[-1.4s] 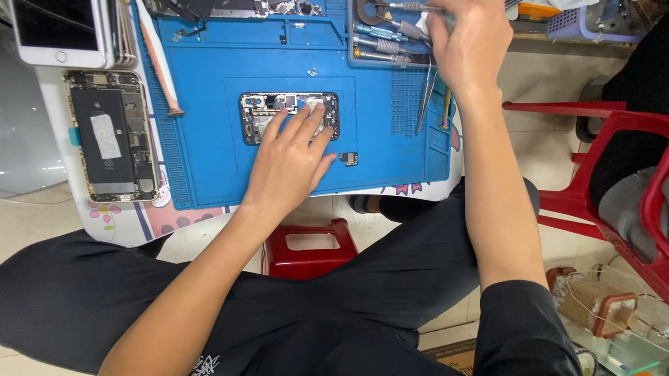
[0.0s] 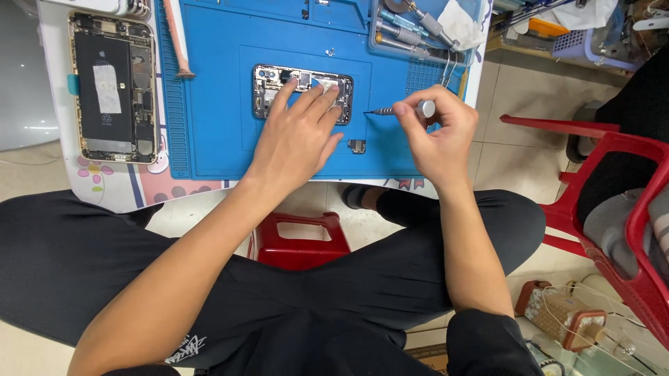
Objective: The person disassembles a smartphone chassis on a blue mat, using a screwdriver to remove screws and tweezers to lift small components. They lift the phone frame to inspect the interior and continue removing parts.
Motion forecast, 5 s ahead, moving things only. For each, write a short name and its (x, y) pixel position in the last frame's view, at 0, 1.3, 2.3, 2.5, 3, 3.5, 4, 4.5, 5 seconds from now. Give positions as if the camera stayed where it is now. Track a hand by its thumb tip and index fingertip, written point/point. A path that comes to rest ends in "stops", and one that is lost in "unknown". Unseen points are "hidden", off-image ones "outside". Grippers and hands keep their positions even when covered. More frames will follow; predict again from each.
silver precision screwdriver: (402, 110) (377, 115) (369, 114) (369, 112) (360, 113) (357, 115) (359, 115) (360, 116) (369, 116)
right hand: (396, 98)/(401, 104) (360, 114)/(360, 114) (353, 113)/(350, 94) (349, 116)/(379, 73) (363, 101)/(368, 105) (373, 105)/(370, 110) (362, 109)/(351, 108) (377, 100)/(367, 100) (358, 103)/(361, 98)

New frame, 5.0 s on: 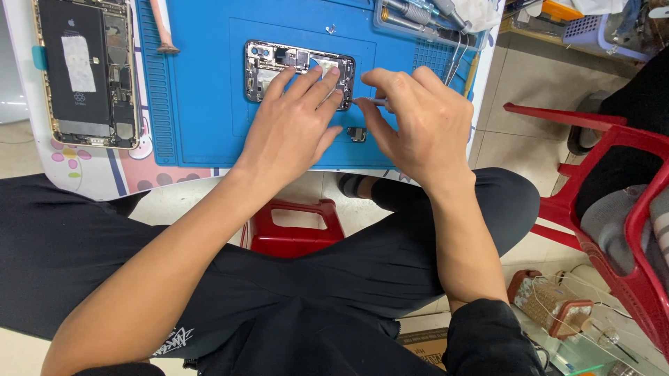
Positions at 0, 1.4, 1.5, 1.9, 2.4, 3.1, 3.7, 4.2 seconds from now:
silver precision screwdriver: (376, 102) (423, 84) (422, 84) outside outside outside stops
curved metal tweezers: (456, 61) (456, 61) (456, 61) (456, 61) (456, 61) (458, 79) (477, 112) (453, 111)
left hand: (340, 128)/(339, 91) (349, 107)/(351, 101) (348, 105)/(350, 101) (345, 105)/(350, 105) (339, 107)/(342, 102) (328, 103)/(332, 103) (333, 113)/(335, 114) (328, 118)/(332, 119)
right hand: (363, 87)/(367, 81) (409, 87)/(444, 63) (409, 87)/(443, 63) outside outside (438, 86)/(441, 59) (446, 97)/(446, 92) (434, 110)/(415, 109)

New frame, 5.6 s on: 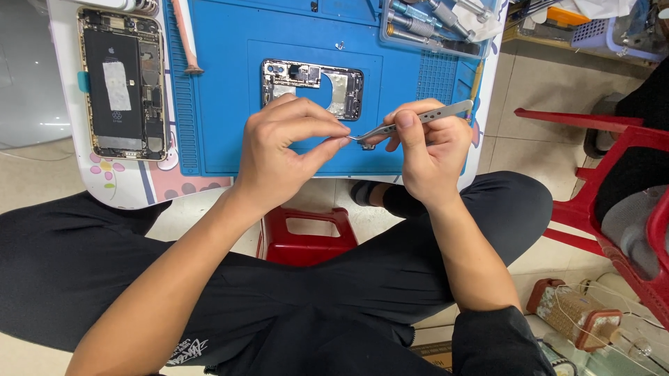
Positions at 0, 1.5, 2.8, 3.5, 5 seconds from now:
silver precision screwdriver: (468, 5) (468, 5) (468, 5) (468, 5) outside
curved metal tweezers: (413, 121) (306, 163) (304, 163) (432, 72) (454, 75)
left hand: (342, 134)/(350, 135) (273, 101)/(267, 78) (279, 106)/(276, 87) (325, 121)/(324, 100) (361, 142)/(354, 104)
right hand: (404, 112)/(388, 125) (287, 154)/(282, 152) (283, 156)/(278, 150) (456, 105)/(446, 55) (474, 2)/outside

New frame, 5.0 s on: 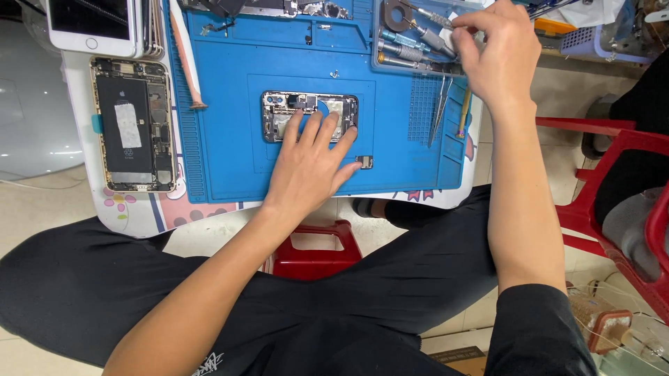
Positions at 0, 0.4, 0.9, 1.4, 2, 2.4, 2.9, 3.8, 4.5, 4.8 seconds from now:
silver precision screwdriver: (445, 22) (450, 16) (456, 114) (399, 125) (387, 118) (376, 127) (377, 123) (380, 130) stops
right hand: (460, 29)/(457, 23) (470, 26)/(469, 22) (463, 102)/(465, 104) (383, 125)/(383, 124) (371, 121)/(369, 118) (362, 123)/(365, 121) (365, 121)/(383, 102) (382, 120)/(382, 105) (383, 115)/(385, 96) (378, 124)/(383, 100)

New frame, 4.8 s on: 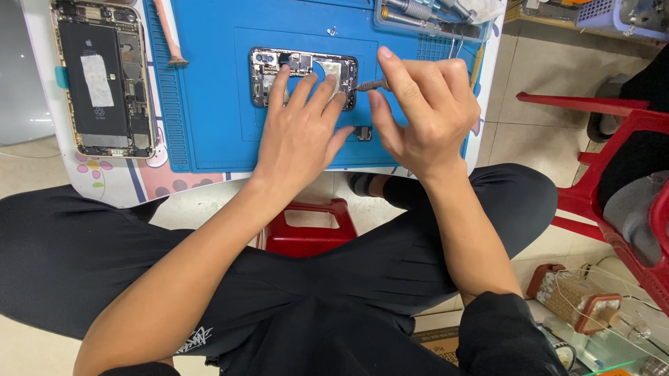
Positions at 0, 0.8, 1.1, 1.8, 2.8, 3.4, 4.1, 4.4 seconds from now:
silver precision screwdriver: (376, 85) (371, 84) (369, 86) (406, 82) (473, 17) outside outside outside
curved metal tweezers: (456, 47) (456, 47) (456, 47) (456, 47) (456, 47) (456, 47) (459, 75) (453, 70)
left hand: (352, 126)/(341, 94) (352, 127)/(340, 95) (353, 127)/(341, 96) (350, 105)/(344, 94) (351, 105)/(351, 103) (352, 113)/(353, 110) (331, 90)/(330, 91) (290, 86)/(286, 90)
right hand: (376, 83)/(382, 52) (382, 69)/(378, 49) (371, 69)/(368, 56) (425, 66)/(453, 29) (491, 5)/(508, 17) outside (438, 79)/(453, 60) (446, 75)/(443, 68)

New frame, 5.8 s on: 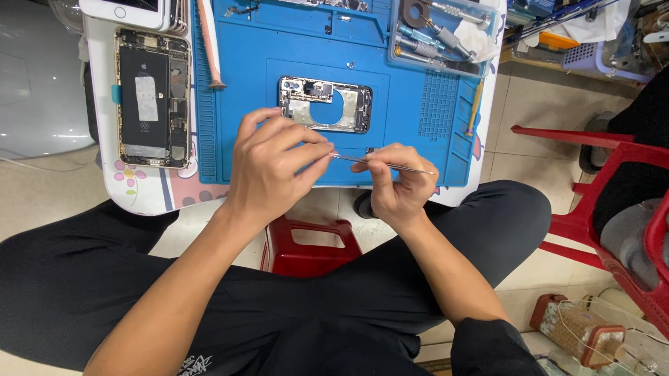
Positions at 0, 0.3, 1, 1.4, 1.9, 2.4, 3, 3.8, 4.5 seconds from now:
curved metal tweezers: (385, 164) (387, 163) (385, 158) (378, 157) (326, 160) (330, 161) (416, 117) (405, 118) (411, 112)
left hand: (326, 146)/(327, 153) (328, 148)/(329, 155) (328, 147)/(329, 154) (309, 131)/(310, 134) (276, 119)/(272, 115) (287, 114)/(280, 115) (353, 150)/(355, 135) (354, 149)/(359, 131) (357, 151)/(357, 128)
right hand: (371, 163)/(369, 162) (375, 161)/(370, 162) (374, 152)/(369, 157) (368, 151)/(362, 155) (318, 153)/(315, 158) (319, 156)/(319, 159) (400, 105)/(398, 115) (389, 111)/(390, 122) (398, 102)/(393, 113)

